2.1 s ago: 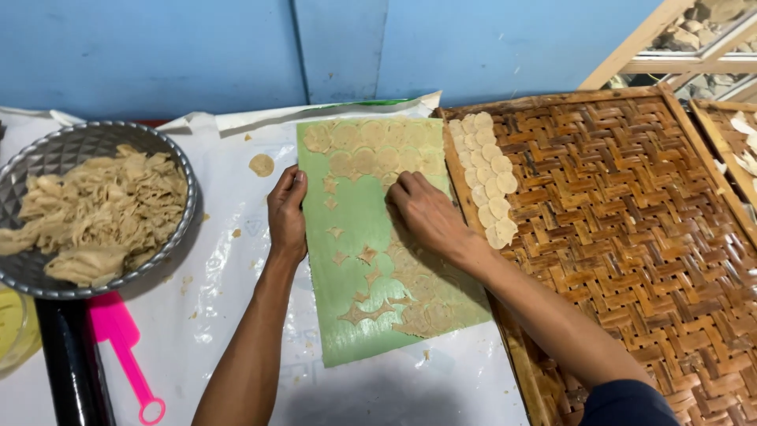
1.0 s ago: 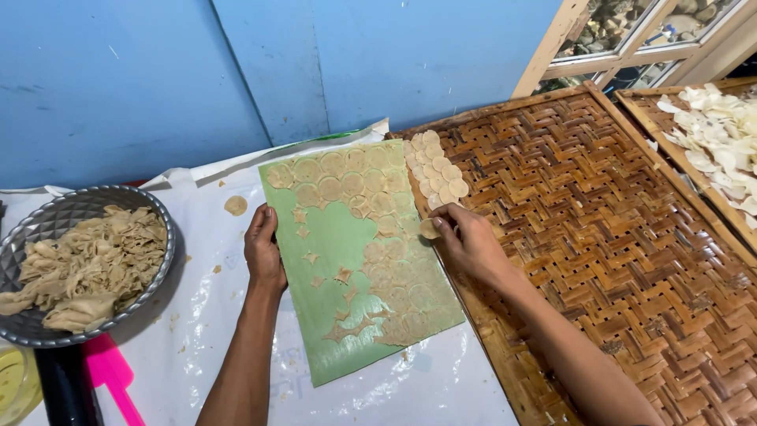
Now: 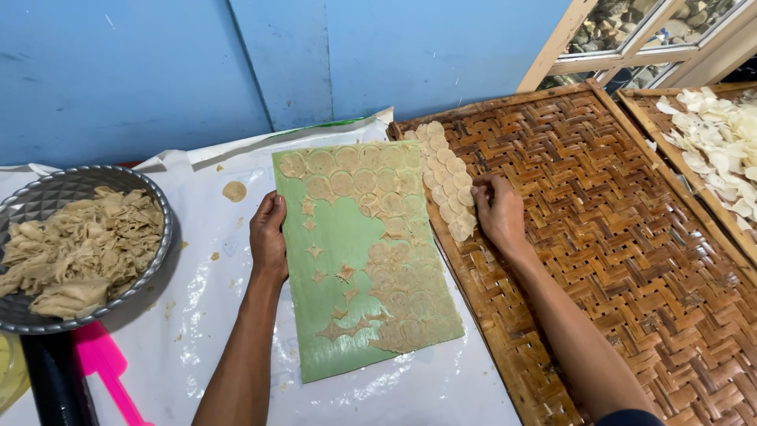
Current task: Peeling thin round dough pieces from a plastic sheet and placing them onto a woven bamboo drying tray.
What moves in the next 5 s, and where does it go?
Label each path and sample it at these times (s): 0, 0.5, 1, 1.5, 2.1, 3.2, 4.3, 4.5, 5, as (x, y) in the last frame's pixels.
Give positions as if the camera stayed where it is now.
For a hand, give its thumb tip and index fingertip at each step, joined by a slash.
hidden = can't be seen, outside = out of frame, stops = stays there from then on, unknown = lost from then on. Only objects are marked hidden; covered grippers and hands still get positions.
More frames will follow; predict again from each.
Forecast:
thin round dough piece: (363, 182) (363, 182) (363, 182) (363, 182) (363, 184) (472, 198) (459, 181) stops
thin round dough piece: (341, 183) (341, 183) (341, 183) (341, 183) (341, 183) (341, 183) (333, 191) (352, 192) (412, 207)
right hand: (472, 192)/(472, 185) (454, 206)/(454, 199) (403, 199)/(401, 185) (367, 180)/(368, 177) (364, 183)/(367, 180) (479, 203)/(481, 195) (345, 195)/(347, 190) (364, 193)/(368, 185) (424, 211)/(426, 205)

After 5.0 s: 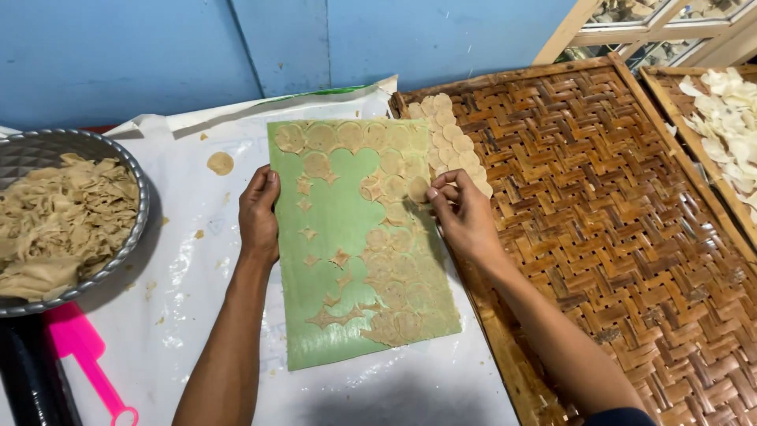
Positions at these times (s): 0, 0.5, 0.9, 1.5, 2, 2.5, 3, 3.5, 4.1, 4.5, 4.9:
thin round dough piece: (419, 189) (368, 224) (434, 233) (487, 212) stops
thin round dough piece: (316, 164) (316, 164) (316, 164) (316, 164) (316, 164) (316, 164) (312, 164) (311, 174) (447, 228) (463, 123) (463, 108)
right hand: (429, 193)/(433, 186) (380, 226)/(378, 221) (441, 238)/(446, 229) (493, 206)/(496, 203) (370, 192)/(369, 179) (343, 183)/(339, 180) (320, 176)/(323, 163) (320, 176)/(321, 169) (449, 235)/(450, 229) (464, 124)/(465, 116) (467, 102)/(466, 96)

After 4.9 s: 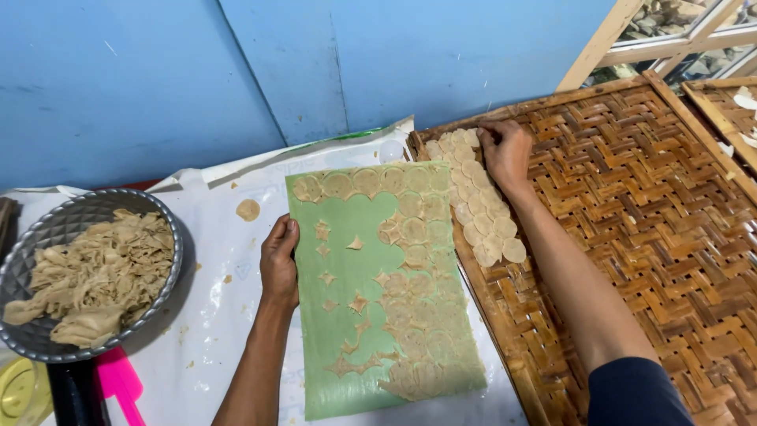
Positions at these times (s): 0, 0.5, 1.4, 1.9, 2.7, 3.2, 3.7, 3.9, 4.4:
green plastic sheet: (384, 288) (377, 260) (382, 255) stops
thin round dough piece: (367, 181) (367, 181) (367, 181) (379, 157) (469, 132) (484, 147) stops
thin round dough piece: (338, 185) (338, 185) (338, 185) (338, 185) (338, 185) (338, 185) (338, 185) (338, 185) (360, 158)
left hand: (291, 224)/(301, 215) (277, 204)/(286, 194) (299, 194)/(307, 180) (305, 193)/(313, 182) (309, 192)/(317, 180) stops
right hand: (482, 131)/(480, 126) (482, 126)/(482, 118) (377, 169)/(371, 147) (382, 161)/(386, 155) (482, 129)/(479, 127) (497, 144)/(490, 140) (445, 124)/(441, 117) (381, 169)/(373, 154) (366, 160)/(372, 154)

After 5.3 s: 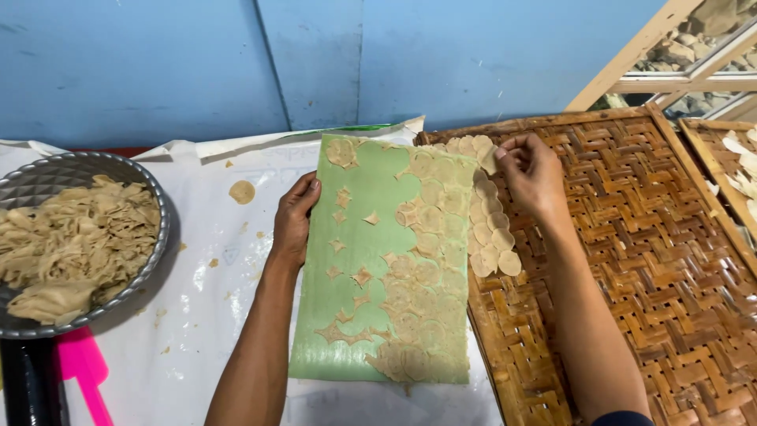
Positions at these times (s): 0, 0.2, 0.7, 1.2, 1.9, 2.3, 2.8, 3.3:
thin round dough piece: (491, 160) (486, 178) (495, 171) (493, 170) stops
right hand: (497, 154)/(501, 151) (492, 176)/(495, 172) (501, 163)/(505, 162) (498, 164)/(501, 160) (510, 175)/(507, 169) (484, 173)/(472, 162) (354, 176)/(356, 160) (346, 188)/(348, 185)

